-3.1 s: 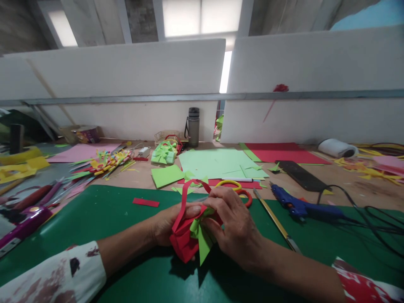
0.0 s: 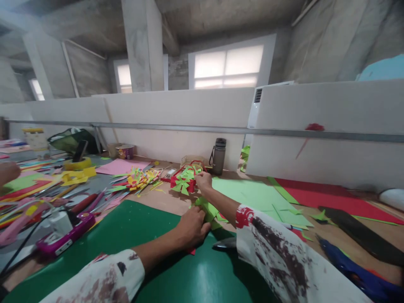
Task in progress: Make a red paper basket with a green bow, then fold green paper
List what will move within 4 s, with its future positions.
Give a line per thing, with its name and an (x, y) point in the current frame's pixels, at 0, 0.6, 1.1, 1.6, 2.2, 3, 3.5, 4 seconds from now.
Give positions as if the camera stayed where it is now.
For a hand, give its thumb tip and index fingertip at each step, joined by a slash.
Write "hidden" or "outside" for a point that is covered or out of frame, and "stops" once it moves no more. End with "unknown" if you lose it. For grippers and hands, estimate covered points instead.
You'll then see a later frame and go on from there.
small lime green folded paper: (208, 210) (212, 208) (210, 201) (210, 204) (201, 199) stops
left hand: (209, 224)/(207, 220) (209, 216)/(207, 212) (200, 201)/(201, 199) (210, 219)/(209, 224) (228, 214)/(225, 209) unknown
right hand: (192, 172)/(194, 171) (211, 180)/(212, 179) (290, 259)/(284, 256) (308, 289)/(295, 281) (315, 292)/(306, 287) (317, 292)/(307, 285) (313, 299)/(304, 297) (308, 298)/(301, 297)

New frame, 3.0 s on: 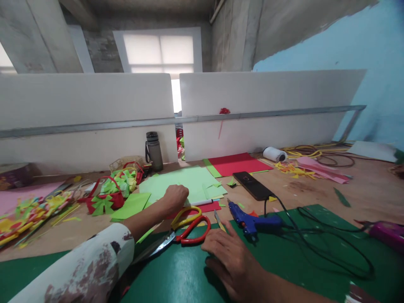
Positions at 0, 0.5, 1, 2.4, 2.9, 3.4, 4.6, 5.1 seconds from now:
large light green paper sheet: (180, 183) (180, 183) (180, 183) (180, 183) (180, 183) hidden outside hidden
right hand: (211, 257)/(203, 256) (209, 264)/(204, 266) (209, 263)/(205, 265) (209, 268)/(209, 270) (209, 267)/(209, 270) (209, 269)/(209, 270) (190, 244)/(187, 245) (185, 235)/(171, 222)

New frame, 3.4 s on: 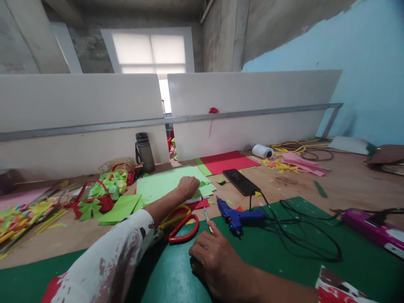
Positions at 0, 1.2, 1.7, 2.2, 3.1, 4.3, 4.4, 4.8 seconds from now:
large light green paper sheet: hidden outside hidden hidden outside (107, 297) outside (74, 236)
scissors with red and yellow handles: (170, 228) (170, 228) (140, 244) (176, 194) hidden (167, 212) stops
right hand: (195, 263)/(195, 264) (177, 241)/(174, 242) (172, 233)/(158, 221) (187, 200)/(189, 193) unknown

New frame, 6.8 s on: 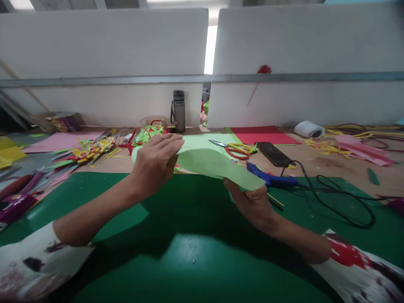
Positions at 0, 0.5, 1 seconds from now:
large light green paper sheet: (201, 163) (193, 206) (181, 218)
left hand: (176, 151)/(183, 148) (155, 216)/(167, 218) (197, 241)/(192, 250)
right hand: (228, 182)/(217, 169) (229, 234)/(223, 244) (229, 231)/(239, 242)

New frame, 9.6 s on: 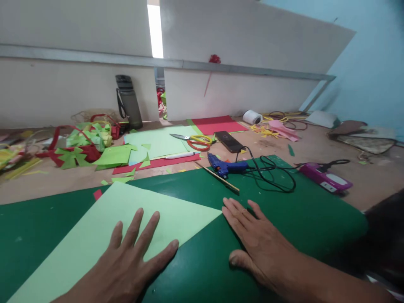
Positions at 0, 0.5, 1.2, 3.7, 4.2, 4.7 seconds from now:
large light green paper sheet: (120, 236) (122, 233) (127, 237) (136, 234) (116, 207) (129, 274)
left hand: (166, 302)/(178, 243) outside/(173, 242) outside/(112, 280) unknown
right hand: (225, 253)/(220, 211) (189, 294)/(181, 236) (187, 291)/(178, 236) (142, 198)/(142, 181) (130, 178)/(138, 176) (179, 232)/(178, 245)

